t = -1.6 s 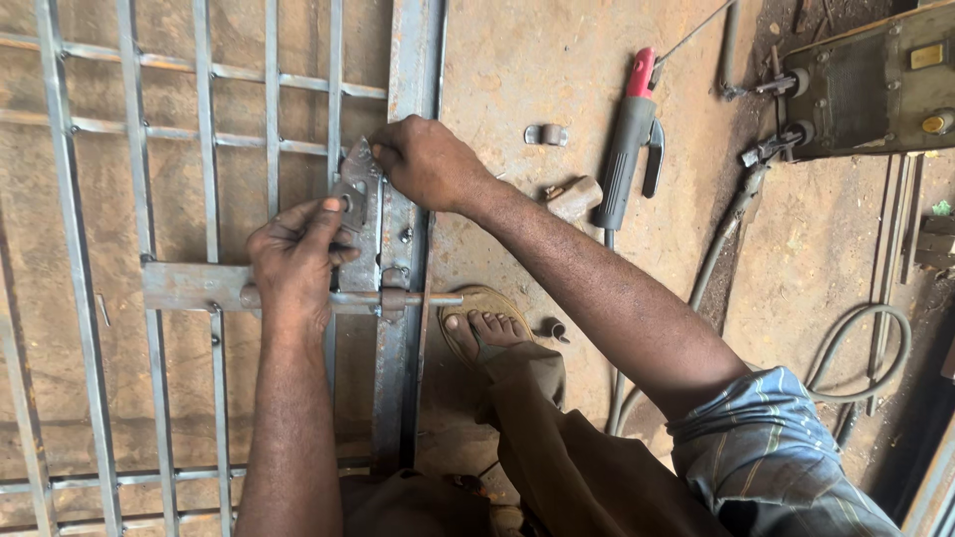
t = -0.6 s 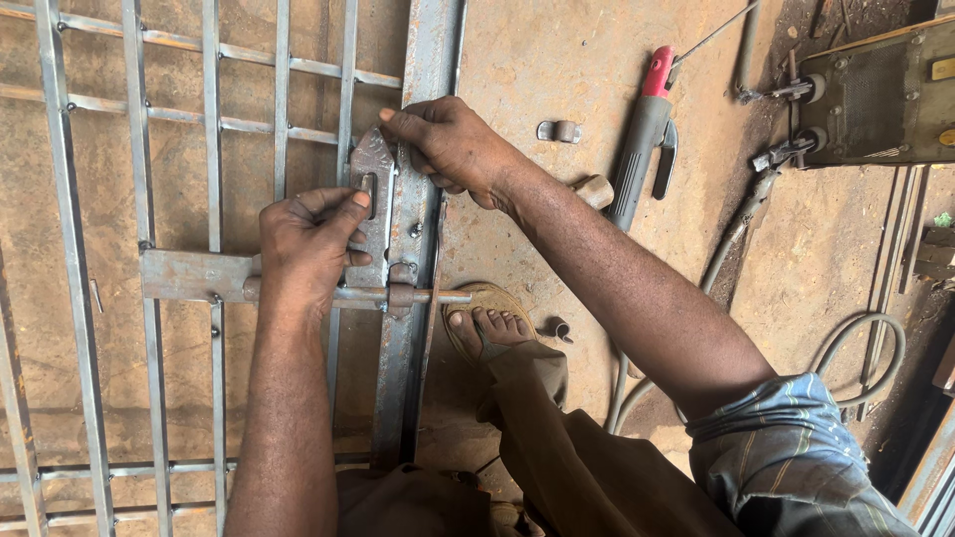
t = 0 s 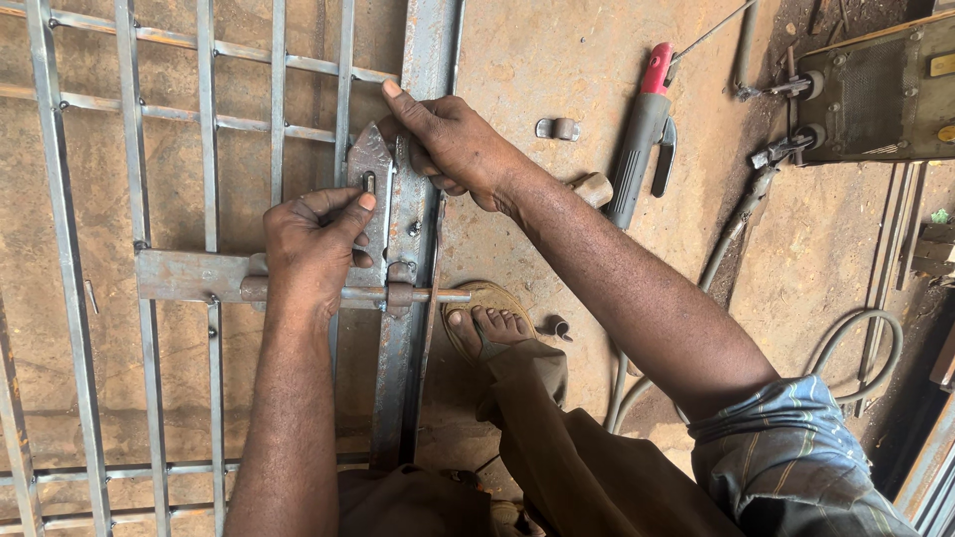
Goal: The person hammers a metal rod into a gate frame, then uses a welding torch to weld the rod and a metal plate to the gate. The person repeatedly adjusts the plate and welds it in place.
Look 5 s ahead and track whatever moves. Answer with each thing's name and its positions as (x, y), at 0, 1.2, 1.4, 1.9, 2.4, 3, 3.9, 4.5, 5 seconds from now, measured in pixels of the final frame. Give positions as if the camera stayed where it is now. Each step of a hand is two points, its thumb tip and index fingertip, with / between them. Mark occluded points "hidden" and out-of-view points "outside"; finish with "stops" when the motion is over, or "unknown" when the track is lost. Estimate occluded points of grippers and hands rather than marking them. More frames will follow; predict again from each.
right hand: (391, 87)/(387, 146) (404, 82)/(390, 141) (403, 87)/(390, 140) (389, 125)/(386, 148) (389, 124)/(391, 152) (394, 127)/(384, 142) (391, 124)/(388, 149) (397, 128)/(384, 141) (401, 132)/(382, 138)

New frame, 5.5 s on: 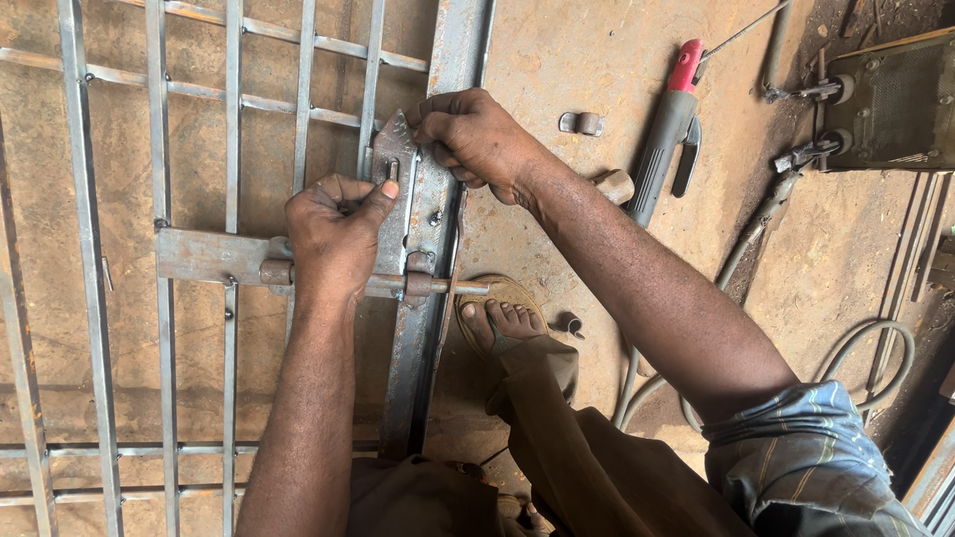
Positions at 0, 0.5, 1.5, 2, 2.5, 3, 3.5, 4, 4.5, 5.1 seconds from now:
pointed slotted metal latch plate: (392, 192) (389, 191) (391, 192) (390, 191) (388, 190) (388, 199) (375, 198) (367, 192) (362, 177) (356, 180)
red and grey welding electrode holder: (666, 128) (666, 128) (666, 128) (666, 128) (666, 128) (666, 128) (694, 122) (728, 140) (728, 354) (734, 293)
small rounded metal tab with hole: (392, 172) (389, 170) (389, 174) (389, 173) (386, 174) (386, 181) (369, 183) (365, 174) (366, 159) (410, 187)
left hand: (390, 189)/(380, 199) (388, 188)/(380, 199) (385, 190)/(379, 199) (385, 189)/(375, 201) (383, 189)/(369, 203) (383, 192)/(355, 184) (370, 197)/(342, 191) (359, 183)/(333, 183) (359, 177)/(329, 173) (357, 182)/(326, 156)
right hand: (425, 133)/(409, 127) (431, 133)/(405, 123) (437, 138)/(409, 124) (440, 140)/(408, 123) (446, 147)/(409, 124) (443, 151)/(409, 131) (617, 128)/(679, 95) (661, 134)/(694, 126) (691, 401)/(700, 327) (683, 325)/(704, 270)

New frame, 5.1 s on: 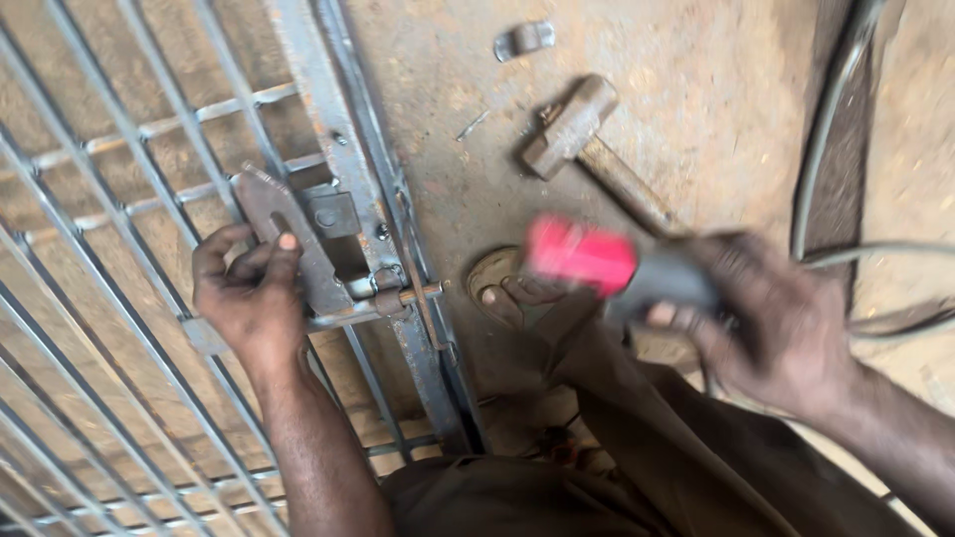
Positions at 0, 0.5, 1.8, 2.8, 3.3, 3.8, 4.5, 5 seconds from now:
pointed slotted metal latch plate: (289, 239) (301, 249) (335, 227) (328, 235) (320, 236) (325, 235) (309, 242) (311, 241)
red and grey welding electrode holder: (664, 280) (705, 125) (560, 149) stops
small rounded metal tab with hole: (333, 215) (333, 215) (386, 196) (335, 217) stops
left hand: (291, 241)/(250, 231) (295, 248)/(277, 235) (321, 249)/(309, 221) (314, 243)/(300, 212) (311, 239)/(313, 232) stops
right hand: (659, 310)/(678, 230) (710, 151)/(747, 104) (358, 209)/(339, 176) (321, 226)/(310, 229) (329, 219)/(295, 222) (325, 208)/(298, 214) (336, 217)/(313, 213) (329, 221)/(304, 215)

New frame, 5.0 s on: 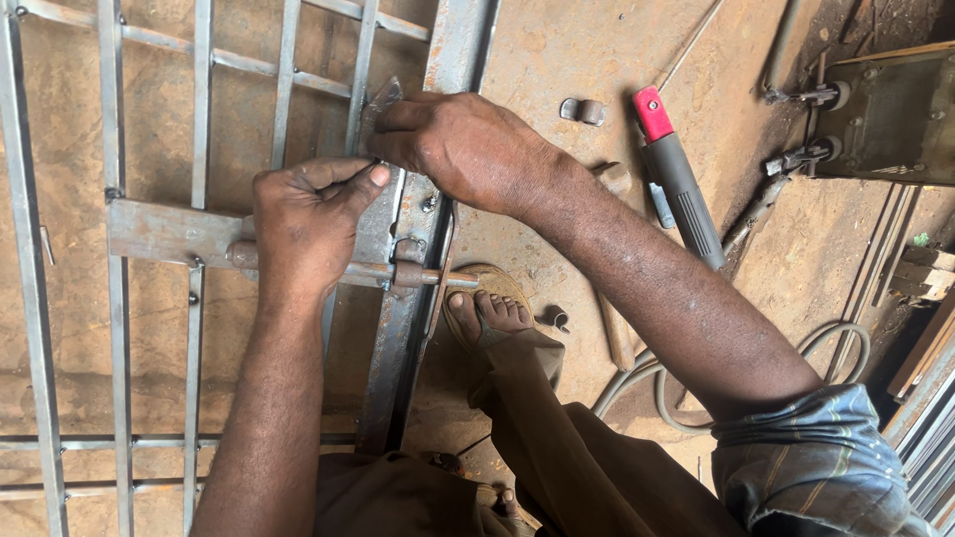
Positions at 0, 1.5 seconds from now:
red and grey welding electrode holder: (676, 176) (680, 305)
left hand: (382, 172)/(376, 168) (366, 179)/(353, 169)
right hand: (403, 160)/(375, 142) (676, 343)/(686, 288)

